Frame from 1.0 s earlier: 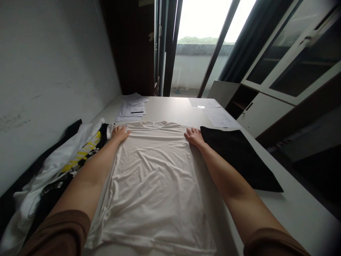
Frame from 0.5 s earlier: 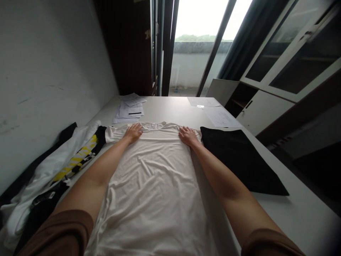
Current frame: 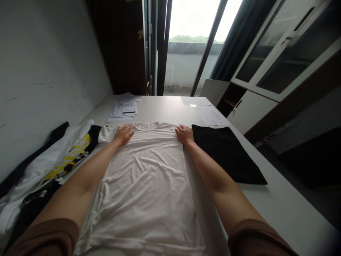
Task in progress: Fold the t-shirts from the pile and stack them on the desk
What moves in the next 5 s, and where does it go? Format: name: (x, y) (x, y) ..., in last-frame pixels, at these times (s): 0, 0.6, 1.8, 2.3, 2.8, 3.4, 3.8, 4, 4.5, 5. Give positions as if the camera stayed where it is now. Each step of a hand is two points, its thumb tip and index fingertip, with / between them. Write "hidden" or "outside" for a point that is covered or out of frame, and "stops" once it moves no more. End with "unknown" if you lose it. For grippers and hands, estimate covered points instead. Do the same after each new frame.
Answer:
plain white t-shirt: (149, 168) (151, 169) (147, 171) (145, 175) (145, 177) (144, 178) (142, 181) (142, 183) (140, 188) (140, 191)
left hand: (134, 133)/(134, 128) (139, 136)/(138, 132) (105, 194)/(107, 177) (88, 225)/(88, 220) (84, 242)/(97, 225) (75, 255)/(82, 242) (83, 247)/(92, 241) (87, 246)/(90, 243) outside/(88, 246) (75, 252)/(81, 242)
right hand: (177, 130)/(177, 128) (171, 141)/(171, 137) (172, 155)/(170, 151) (171, 160)/(169, 153) (172, 160)/(170, 154) (172, 160)/(170, 155) (168, 235)/(173, 232) outside/(180, 251) outside (185, 251)/(185, 250)

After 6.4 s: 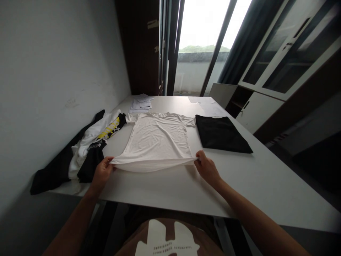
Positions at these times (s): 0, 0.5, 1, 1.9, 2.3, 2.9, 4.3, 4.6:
left hand: (117, 162)/(117, 160) (118, 162)/(117, 163) (116, 162)/(116, 161) (132, 170)/(137, 169) (122, 168)/(124, 169) (124, 165)/(122, 170) (114, 171)/(123, 164) (110, 173)/(120, 165)
right hand: (197, 160)/(197, 159) (189, 162)/(198, 170) (184, 175)/(189, 176) (179, 177)/(181, 178) (176, 181)/(179, 180) (171, 180)/(175, 175) (201, 175)/(193, 167) (207, 176)/(199, 171)

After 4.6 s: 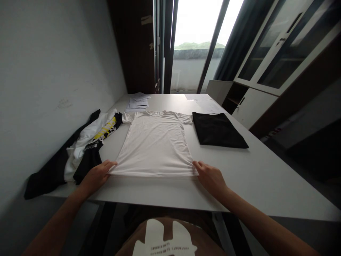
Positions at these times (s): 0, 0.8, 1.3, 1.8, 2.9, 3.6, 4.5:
left hand: (107, 173)/(117, 165) (131, 154)/(135, 152) (154, 142)/(156, 140) (157, 125)/(158, 123) (166, 134)/(165, 128) (188, 159)/(193, 160) (184, 165)/(185, 165)
right hand: (204, 173)/(196, 168) (197, 145)/(197, 147) (192, 122)/(193, 124) (185, 118)/(189, 116) (184, 122)/(187, 120) (187, 117)/(188, 115) (187, 114)/(186, 111)

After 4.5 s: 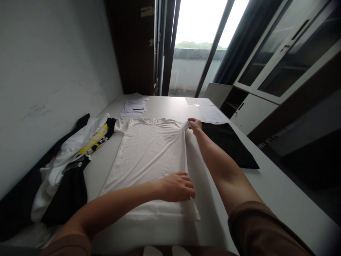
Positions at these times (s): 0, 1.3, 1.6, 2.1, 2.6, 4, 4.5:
plain white t-shirt: (153, 158) (143, 159) (144, 159) (144, 157) (143, 157) (141, 160) (140, 162)
left hand: (190, 200)/(191, 199) (157, 195)/(162, 198) (154, 196)/(157, 195) (165, 189)/(152, 192) (146, 159)/(145, 163) (134, 158)/(134, 150) (123, 155)/(123, 148)
right hand: (190, 124)/(188, 120) (145, 124)/(145, 121) (141, 130)/(140, 127) (147, 128)/(146, 126) (147, 135)/(147, 131) (142, 138)/(141, 132) (138, 135)/(141, 131)

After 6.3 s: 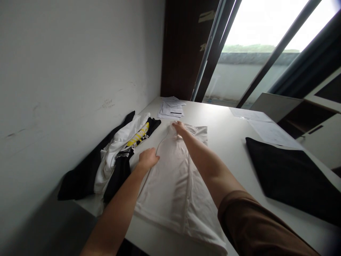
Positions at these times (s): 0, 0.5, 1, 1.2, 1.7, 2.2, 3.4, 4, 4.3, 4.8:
plain white t-shirt: (175, 169) (180, 169) (191, 173) (189, 170) (193, 168) (195, 168) (195, 167) (193, 166) (192, 169) (192, 165)
left hand: (159, 157)/(155, 154) (158, 165)/(158, 164) (163, 175)/(163, 174) (165, 175)/(164, 174) (176, 184)/(172, 184) (194, 206)/(198, 198) (206, 224)/(212, 220) (204, 195)/(208, 189) (204, 200)/(208, 186) (206, 199)/(210, 184)

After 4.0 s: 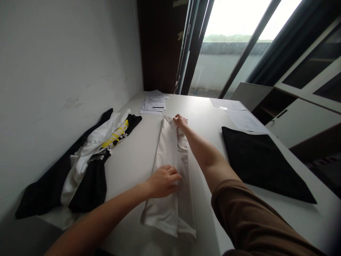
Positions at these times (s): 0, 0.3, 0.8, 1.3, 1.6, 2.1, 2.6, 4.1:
left hand: (177, 189)/(182, 182) (177, 193)/(182, 179) (179, 193)/(184, 177) (178, 192)/(183, 179) (185, 204)/(191, 184) (185, 207)/(192, 185) (184, 207)/(191, 187) (189, 188)/(195, 181)
right hand: (174, 119)/(175, 118) (167, 118)/(169, 115) (169, 117)/(166, 115) (168, 117)/(167, 119) (168, 126)/(168, 123) (183, 125)/(185, 125) (191, 122)/(192, 122) (179, 124)/(183, 123)

